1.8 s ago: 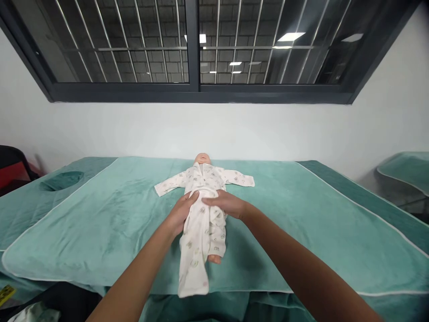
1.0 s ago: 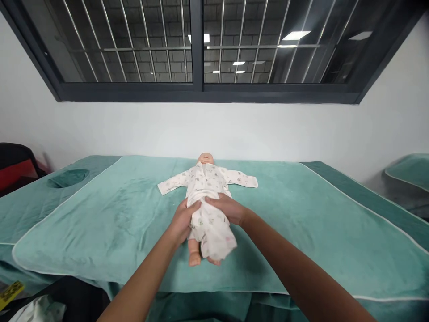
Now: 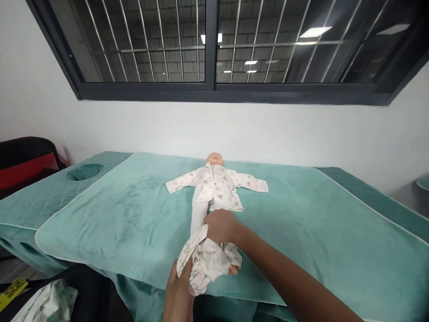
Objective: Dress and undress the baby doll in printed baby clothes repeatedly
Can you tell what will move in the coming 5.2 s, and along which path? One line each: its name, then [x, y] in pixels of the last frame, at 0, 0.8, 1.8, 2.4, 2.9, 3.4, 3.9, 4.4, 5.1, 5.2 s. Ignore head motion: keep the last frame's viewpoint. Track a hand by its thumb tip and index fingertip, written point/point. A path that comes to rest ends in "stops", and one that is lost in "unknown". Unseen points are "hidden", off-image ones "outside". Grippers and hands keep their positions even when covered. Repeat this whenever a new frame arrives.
white printed baby pants: [210, 257] [202, 246] [208, 244] [204, 237] [206, 233] [208, 230] [210, 233] [209, 230] stops
baby doll: [214, 199] [212, 200] [211, 201] [207, 193] stops
left hand: [191, 253]/[190, 246] [193, 232]/[190, 226] [200, 249]/[195, 229] [188, 223]/[191, 215] [189, 218]/[192, 210] [185, 204]/[187, 197] [205, 194]/[202, 192] [188, 201]/[188, 200] [192, 205]/[196, 203] [196, 205]/[201, 199]
right hand: [212, 232]/[210, 234] [209, 247]/[201, 233] [211, 228]/[209, 225] [206, 224]/[205, 223] [213, 210]/[209, 208] [214, 203]/[215, 200] [229, 189]/[230, 191] [234, 208]/[235, 208] [224, 216]/[225, 215] [219, 210]/[221, 207]

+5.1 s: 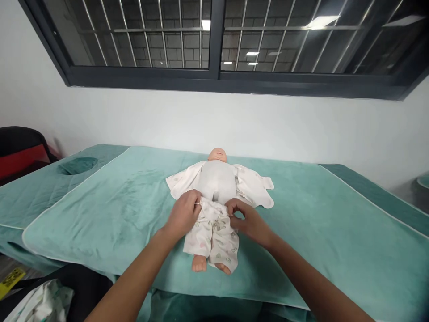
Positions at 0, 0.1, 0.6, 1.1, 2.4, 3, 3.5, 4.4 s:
white printed baby pants: [212, 231] [214, 231] [218, 233] [218, 231] [220, 206] stops
baby doll: [217, 189] [217, 189] [217, 189] [217, 189] [217, 189] [217, 189] [221, 152] [221, 152]
left hand: [196, 205]/[200, 202] [200, 204]/[206, 198] [220, 205]/[215, 210] [200, 196]/[196, 198] [205, 180]/[204, 184] [202, 193]/[207, 188] [207, 184]/[208, 181] [209, 177]/[212, 180]
right hand: [232, 216]/[233, 216] [227, 211]/[228, 208] [219, 200]/[220, 201] [240, 212]/[245, 211] [236, 179]/[240, 187] [238, 187]/[240, 189] [235, 184]/[241, 184] [229, 181]/[225, 179]

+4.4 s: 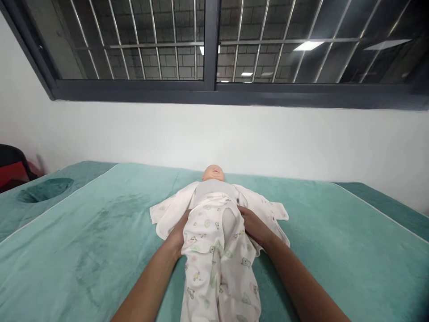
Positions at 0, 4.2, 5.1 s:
right hand: [230, 216]/[225, 210] [239, 213]/[231, 204] [245, 202]/[245, 207]

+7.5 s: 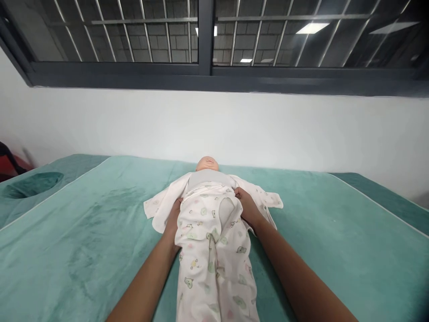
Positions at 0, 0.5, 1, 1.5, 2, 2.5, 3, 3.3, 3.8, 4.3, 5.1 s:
white printed baby pants: [214, 249] [217, 242] [213, 232] [213, 223] [213, 219] [213, 226] [213, 234] [212, 228] [216, 224] [214, 229] [213, 229]
left hand: [191, 204]/[188, 201] [192, 200]/[190, 192] [195, 191]/[190, 196] [190, 175]/[189, 178] [194, 176]/[193, 180] [187, 182]/[191, 180] [192, 206]/[195, 208] [197, 201]/[200, 200] [201, 194]/[204, 193] [194, 194]/[198, 197] [194, 193]/[198, 197]
right hand: [231, 201]/[233, 200] [232, 199]/[229, 193] [230, 193]/[231, 195] [222, 173]/[225, 176] [218, 175]/[222, 180] [224, 175]/[222, 175] [232, 196]/[227, 196] [231, 198]/[222, 195] [227, 201]/[220, 192] [226, 195]/[224, 197] [227, 195]/[224, 197]

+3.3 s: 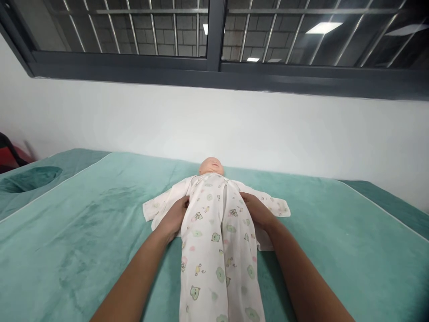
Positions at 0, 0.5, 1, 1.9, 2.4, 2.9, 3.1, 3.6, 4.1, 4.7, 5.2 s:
white printed baby pants: [219, 245] [221, 243] [216, 244] [213, 244] [214, 243] [215, 246] [214, 252] [210, 244] [214, 250] [216, 264] [216, 264]
white printed baby shirt: [215, 194] [215, 194] [215, 194] [215, 194] [215, 194] [215, 194] [215, 194] [215, 194] [215, 194] [213, 210] [219, 210]
baby doll: [214, 192] [215, 191] [214, 190] [212, 190] [212, 189] [211, 189] [211, 192] [209, 196] [212, 199] [213, 204] [213, 204]
left hand: [199, 207]/[203, 205] [205, 199]/[208, 198] [197, 198]/[201, 201] [196, 198]/[200, 202] unknown
right hand: [236, 205]/[227, 200] [233, 208]/[224, 197] [231, 200]/[228, 202] [232, 201]/[228, 202] [233, 200]/[226, 196] [230, 201]/[226, 186] [235, 225]/[225, 210] [227, 240]/[218, 233] [234, 256]/[223, 249] [283, 241]/[277, 234] [259, 204]/[251, 206]

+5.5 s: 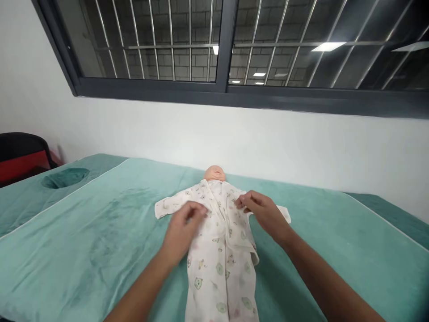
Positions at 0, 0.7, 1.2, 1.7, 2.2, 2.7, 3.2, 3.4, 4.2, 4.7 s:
white printed baby shirt: [220, 216] [220, 223] stops
left hand: [206, 210]/[207, 215] [213, 173]/[213, 179] [215, 177]/[220, 178] [217, 177]/[219, 178] [217, 177]/[220, 177] [216, 177]/[219, 179] [217, 181]/[219, 182] [217, 180]/[218, 182] [219, 183]/[218, 178] [218, 180]/[218, 178]
right hand: [239, 197]/[238, 209] [225, 176]/[228, 184] [222, 179]/[220, 181] [220, 180]/[220, 183] [220, 181]/[219, 180] [223, 182]/[219, 181] [223, 183]/[219, 181] [222, 183]/[219, 181] [218, 187]/[219, 182] [223, 184]/[221, 180]

